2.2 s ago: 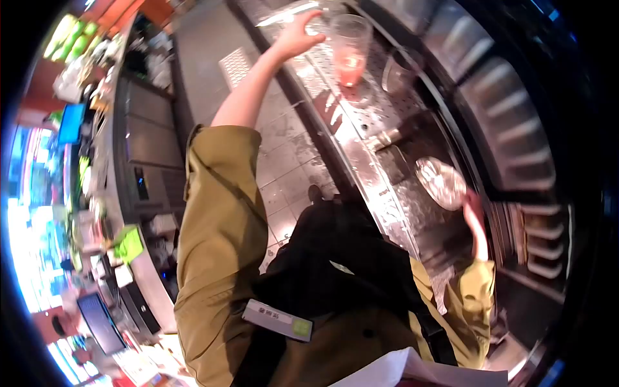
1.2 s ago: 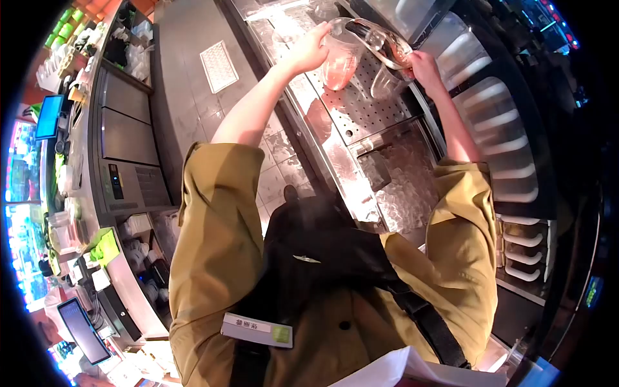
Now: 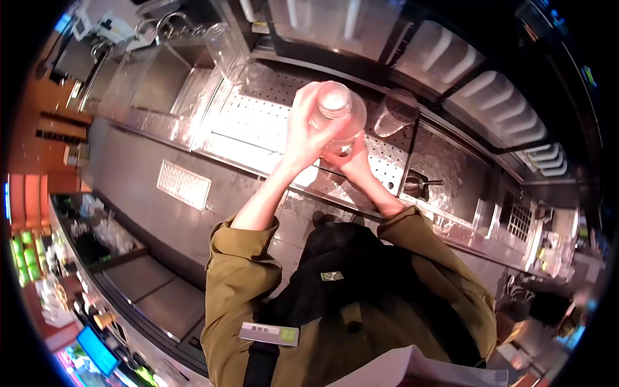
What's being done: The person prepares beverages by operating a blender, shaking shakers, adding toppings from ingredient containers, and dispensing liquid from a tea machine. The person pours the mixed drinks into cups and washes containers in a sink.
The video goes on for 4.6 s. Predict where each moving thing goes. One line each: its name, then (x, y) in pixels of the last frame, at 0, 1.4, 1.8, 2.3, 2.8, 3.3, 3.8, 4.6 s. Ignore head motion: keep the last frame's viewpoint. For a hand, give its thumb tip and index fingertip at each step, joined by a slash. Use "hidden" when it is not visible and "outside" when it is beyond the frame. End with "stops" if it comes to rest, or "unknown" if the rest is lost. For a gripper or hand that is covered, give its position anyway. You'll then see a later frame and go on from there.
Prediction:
clear plastic shaker cup: (340, 131) (327, 134) (325, 158) (268, 179) (254, 300) (266, 281) (281, 281) (305, 211)
clear domed shaker lid: (335, 106) (331, 110) (334, 146) (227, 185) (312, 331) (332, 314) (346, 312) (366, 235)
left hand: (346, 122)/(326, 84) (302, 129)/(278, 106) (333, 136)/(348, 140) (271, 161)/(293, 155) (216, 242)/(224, 195) (248, 208)/(235, 139) (278, 183)/(250, 111) (249, 147)/(214, 93)
right hand: (322, 154)/(348, 119) (310, 92)/(305, 74) (314, 172)/(321, 120) (449, 243)/(486, 236) (351, 374)/(326, 346) (337, 350)/(333, 329) (352, 335)/(359, 316) (355, 297)/(365, 273)

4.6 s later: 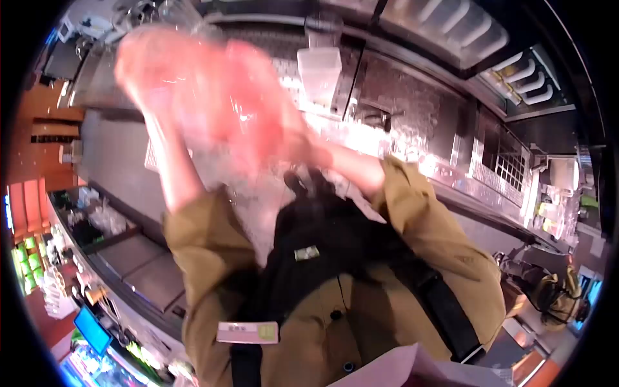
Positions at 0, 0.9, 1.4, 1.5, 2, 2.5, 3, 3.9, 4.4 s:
clear plastic shaker cup: (174, 82) (96, 102) (93, 93) (120, 57) (148, 49) (151, 85) (150, 114) (138, 104) (140, 91)
clear domed shaker lid: (253, 116) (139, 147) (124, 133) (155, 67) (183, 45) (149, 64) (149, 94) (135, 74) (173, 37)
left hand: (147, 53)/(142, 36) (91, 73)/(106, 42) (99, 70)/(116, 45) (114, 51)/(131, 36) (137, 52)/(168, 37) (178, 101)/(154, 61) (148, 125)/(142, 91) (149, 101)/(127, 89) (160, 72)/(144, 45)
right hand: (232, 177)/(211, 122) (138, 156)/(126, 105) (121, 142)/(117, 99) (130, 117)/(131, 77) (145, 49)/(159, 27) (141, 65)/(157, 41) (238, 87)/(251, 62) (134, 71)/(143, 48) (173, 13)/(174, 24)

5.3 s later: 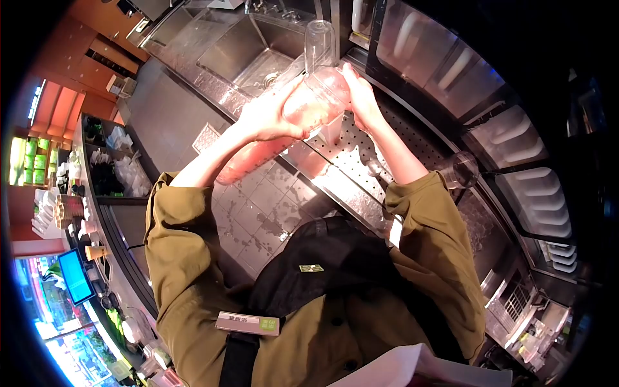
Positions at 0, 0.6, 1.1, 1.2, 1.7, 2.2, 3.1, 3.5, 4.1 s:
clear plastic shaker cup: (269, 137) (268, 130) (267, 126) (268, 125) (273, 117) (237, 85) (242, 35) (228, 35) (251, 55)
clear domed shaker lid: (329, 89) (332, 87) (335, 85) (338, 85) (343, 87) (226, 21) (272, 33) (246, 62) (302, 144)
left hand: (305, 138)/(298, 79) (303, 134)/(302, 74) (300, 132)/(303, 71) (301, 128)/(305, 68) (301, 124)/(314, 67) (253, 84)/(261, 43) (243, 42)/(241, 26) (227, 45)/(222, 28) (254, 51)/(247, 34)
right hand: (346, 66)/(329, 73) (349, 64)/(333, 72) (354, 66)/(339, 74) (359, 66)/(342, 73) (367, 73)/(351, 76) outside/(237, 8) (268, 24)/(284, 28) (247, 50)/(256, 49) (297, 142)/(315, 153)

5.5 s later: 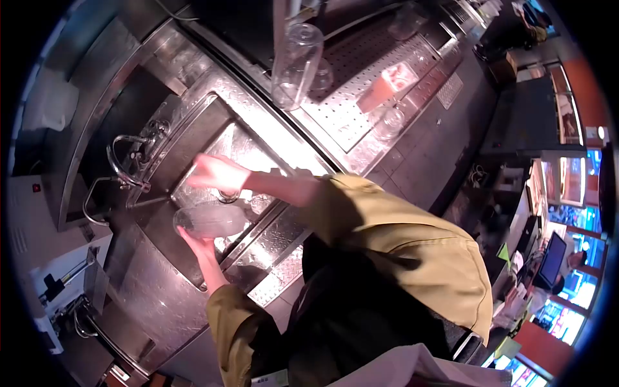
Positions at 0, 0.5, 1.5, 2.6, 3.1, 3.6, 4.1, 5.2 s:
clear plastic shaker cup: (211, 220) (200, 218) hidden (503, 223) (415, 97) (423, 104) (488, 36) outside
square translucent plastic cup: (387, 86) (387, 86) (484, 305) hidden hidden hidden hidden hidden
left hand: (179, 223)/(190, 211) (192, 220)/(205, 204) (247, 161)/(259, 155) (492, 242)/(488, 223) (419, 85)/(411, 77) (435, 118)/(415, 106) (494, 28)/(478, 19) outside
right hand: (193, 184)/(201, 171) (390, 116)/(435, 93) (487, 322)/(500, 320) (475, 339)/(477, 343) (527, 253)/(524, 245) (512, 129)/(511, 129) outside outside

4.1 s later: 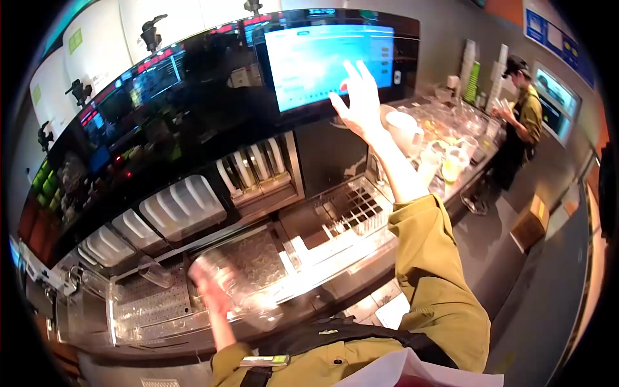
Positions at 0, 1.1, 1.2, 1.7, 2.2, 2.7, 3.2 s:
clear plastic shaker cup: (232, 288) (350, 149) stops
left hand: (201, 277)/(203, 264) (360, 142)/(337, 125) (362, 140)/(337, 123) (359, 141)/(331, 121) stops
right hand: (336, 103)/(345, 96) (390, 76)/(398, 76) (388, 74)/(396, 75) (370, 92)/(374, 85) (366, 69)/(374, 66) (370, 74)/(377, 74) (370, 78)/(377, 78)

